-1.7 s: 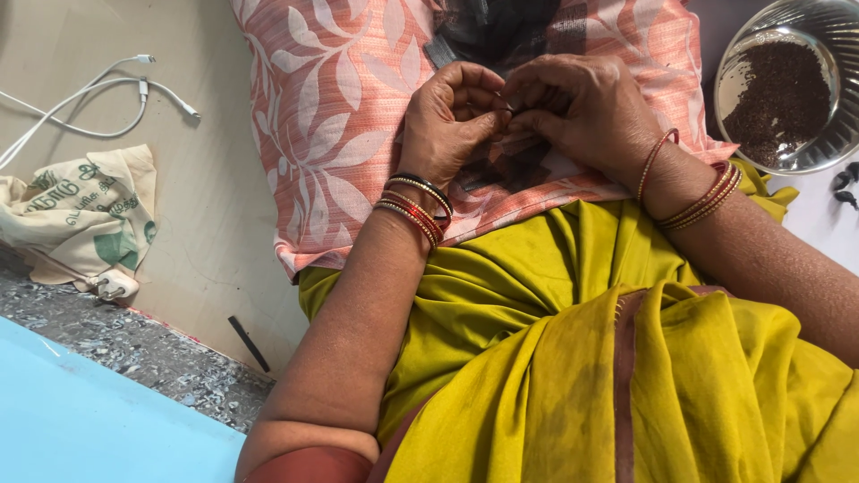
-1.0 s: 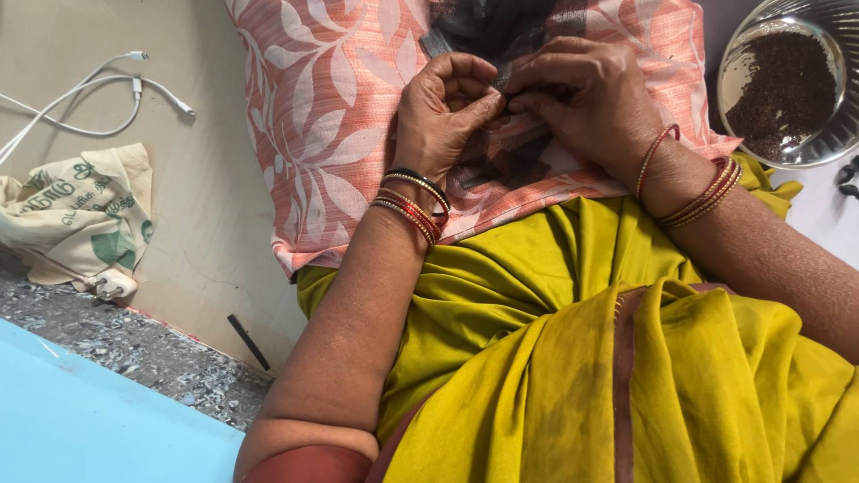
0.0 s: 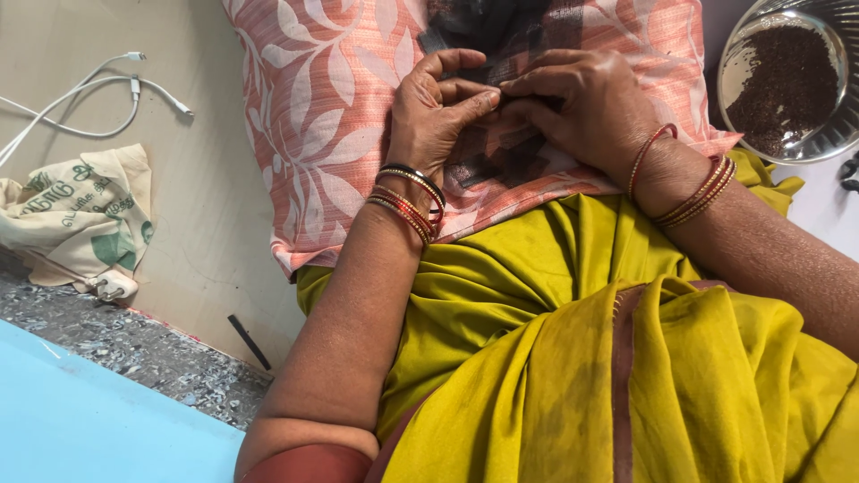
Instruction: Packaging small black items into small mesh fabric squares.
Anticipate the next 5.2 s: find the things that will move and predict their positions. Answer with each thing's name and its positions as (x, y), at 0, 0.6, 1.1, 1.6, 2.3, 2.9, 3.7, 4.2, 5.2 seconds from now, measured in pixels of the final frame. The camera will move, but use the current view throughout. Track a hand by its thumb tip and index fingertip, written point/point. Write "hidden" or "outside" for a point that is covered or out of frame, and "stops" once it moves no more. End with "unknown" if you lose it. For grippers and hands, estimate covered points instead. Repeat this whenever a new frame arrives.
small black mesh bundle: (499, 91) (510, 91) (515, 105) (511, 98) (516, 79) (502, 78) (534, 91) stops
left hand: (496, 95)/(481, 57) (507, 100)/(507, 65) (516, 110)/(517, 73) (510, 109)/(499, 69) (521, 97)/(508, 56) (510, 103)/(499, 49) (521, 101)/(527, 72) (532, 92)/(532, 85) (525, 108)/(530, 119)
right hand: (520, 105)/(517, 89) (526, 89)/(523, 76) (524, 104)/(525, 97) (526, 104)/(521, 95) (525, 85)/(531, 75) (555, 114)/(497, 83) (547, 98)/(556, 106) (546, 93)/(546, 102) (532, 114)/(548, 105)

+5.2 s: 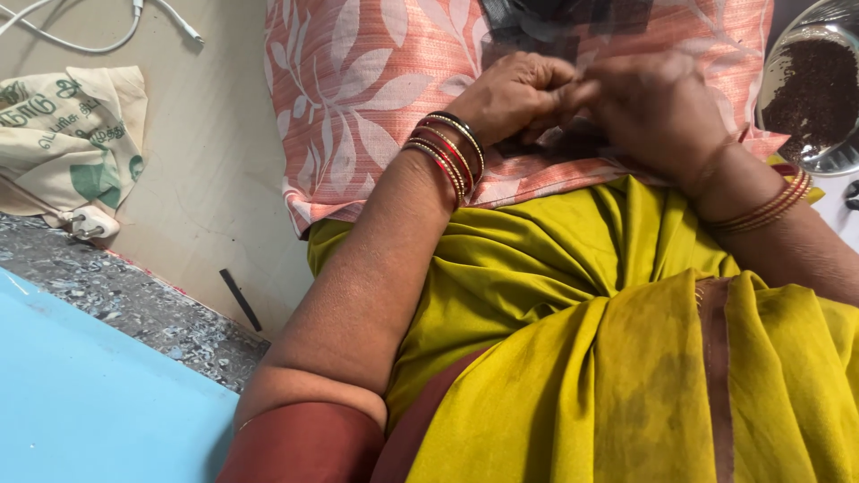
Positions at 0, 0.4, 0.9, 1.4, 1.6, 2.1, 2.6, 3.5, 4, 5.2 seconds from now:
small black mesh bundle: (577, 86) (591, 71) (576, 73) (570, 68) (574, 72) (594, 85) (598, 79) (568, 81) (588, 70) (570, 66)
left hand: (565, 102)/(569, 113) (570, 95)/(585, 80) (576, 56)/(563, 90) (569, 66)/(554, 94) (574, 69)/(566, 84) (578, 85)/(587, 77) (597, 73)/(591, 74) (573, 71)/(564, 89) (596, 69)/(572, 66) (570, 62)/(556, 65)
right hand: (575, 107)/(589, 101) (609, 36)/(623, 98) (574, 74)/(598, 48) (561, 108)/(588, 75) (578, 89)/(604, 83) (608, 79)/(617, 99) (613, 83)/(637, 102) (575, 100)/(602, 87) (601, 33)/(611, 96) (572, 81)/(592, 70)

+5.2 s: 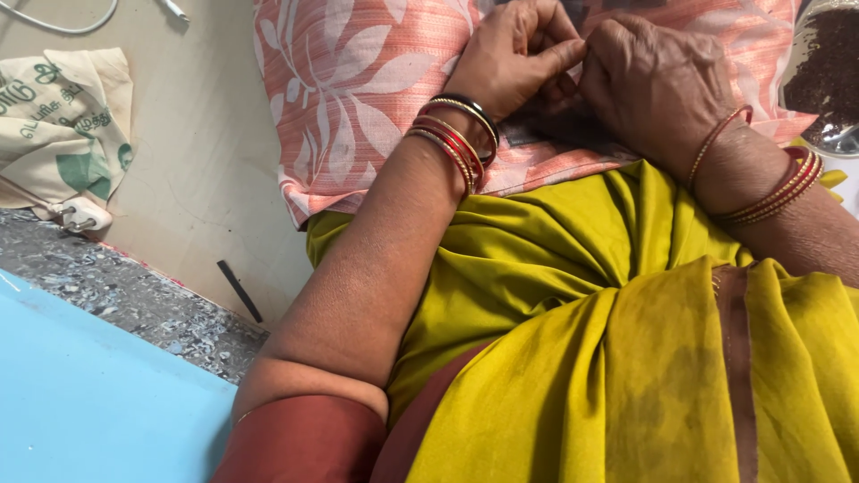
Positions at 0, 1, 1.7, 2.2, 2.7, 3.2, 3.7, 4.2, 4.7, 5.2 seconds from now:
small black mesh bundle: (585, 48) (595, 50) (582, 57) (572, 66) (590, 39) (585, 46) (586, 47) (581, 52) (571, 52) (572, 66)
left hand: (586, 44)/(570, 48) (599, 52)/(588, 44) (584, 59)/(568, 44) (561, 67)/(559, 56) (584, 45)/(571, 25) (585, 19)/(569, 79) (586, 41)/(569, 52) (577, 47)/(576, 55) (569, 44)/(562, 50) (570, 54)/(569, 86)
right hand: (587, 65)/(608, 53) (606, 48)/(617, 79) (595, 63)/(603, 70) (586, 66)/(583, 65) (602, 48)/(596, 53) (600, 63)/(618, 61) (601, 59)/(612, 61) (597, 61)/(606, 62) (592, 56)/(592, 57) (587, 57)/(594, 44)

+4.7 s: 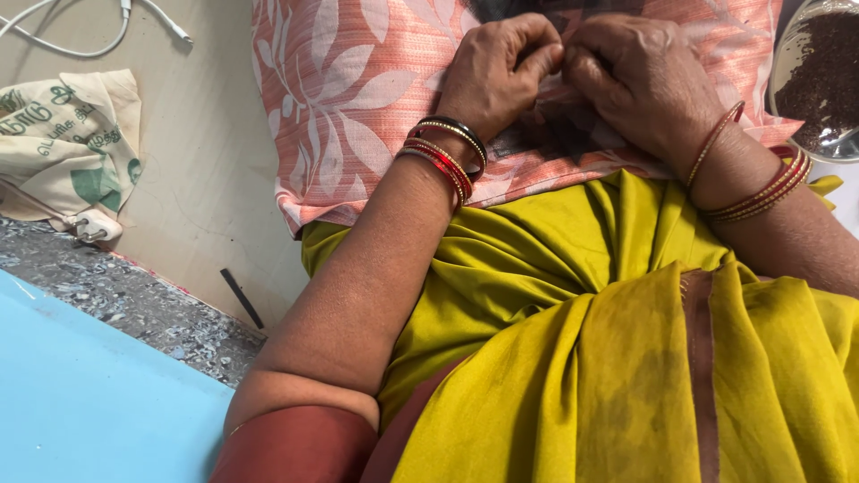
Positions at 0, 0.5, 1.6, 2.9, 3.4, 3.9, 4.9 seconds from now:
small black mesh bundle: (562, 54) (563, 67) (573, 83) (580, 70) (578, 65) (580, 71) (568, 86)
left hand: (561, 46)/(554, 52) (561, 56)/(561, 88) (577, 79)/(562, 114) (580, 77)/(576, 93) (569, 56)/(576, 101) (571, 66)/(580, 94) (566, 97)/(559, 91)
right hand: (583, 58)/(583, 59) (578, 59)/(584, 46) (578, 78)/(575, 77) (589, 62)/outside (597, 55)/outside (598, 59)/outside (589, 71)/(642, 23)

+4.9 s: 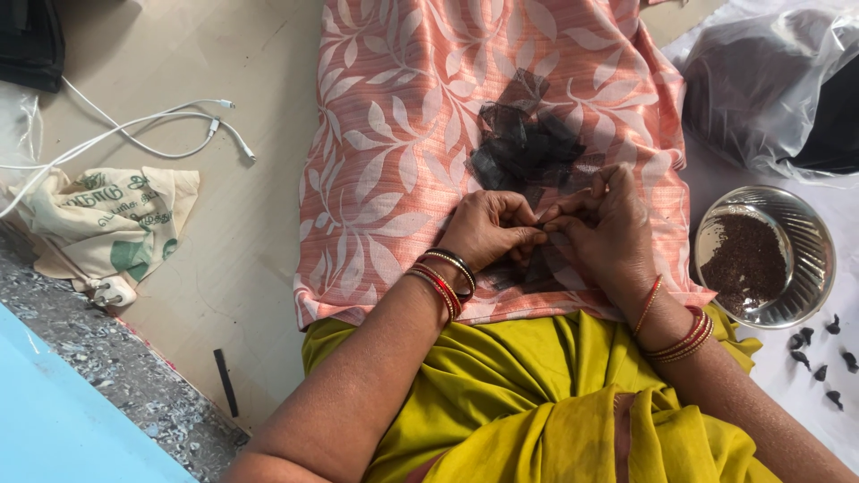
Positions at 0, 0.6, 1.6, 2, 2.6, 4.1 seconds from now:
black mesh fabric square: hidden hidden hidden hidden (491, 194) (492, 219)
left hand: (540, 234)/(535, 229) (540, 212)/(539, 214) (488, 189)/(493, 206) (480, 166)/(496, 186) (418, 151)/(458, 149) (497, 191)/(505, 199)
right hand: (557, 219)/(593, 195) (560, 217)/(598, 195) (800, 337)/(840, 356) (818, 314)/(834, 325) (526, 202)/(529, 188) (708, 281)/(724, 261)

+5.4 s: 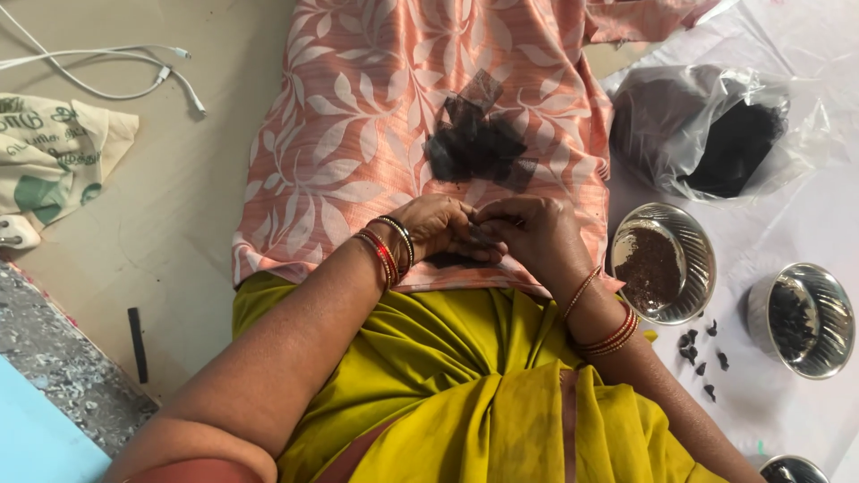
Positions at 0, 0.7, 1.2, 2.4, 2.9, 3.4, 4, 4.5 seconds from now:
right hand: (493, 226)/(486, 216) (494, 225)/(486, 216) (495, 221)/(487, 212) (487, 224)/(481, 215) (634, 207)/(620, 195) (679, 254)/(689, 241) (499, 235)/(501, 221) (500, 226)/(505, 220)

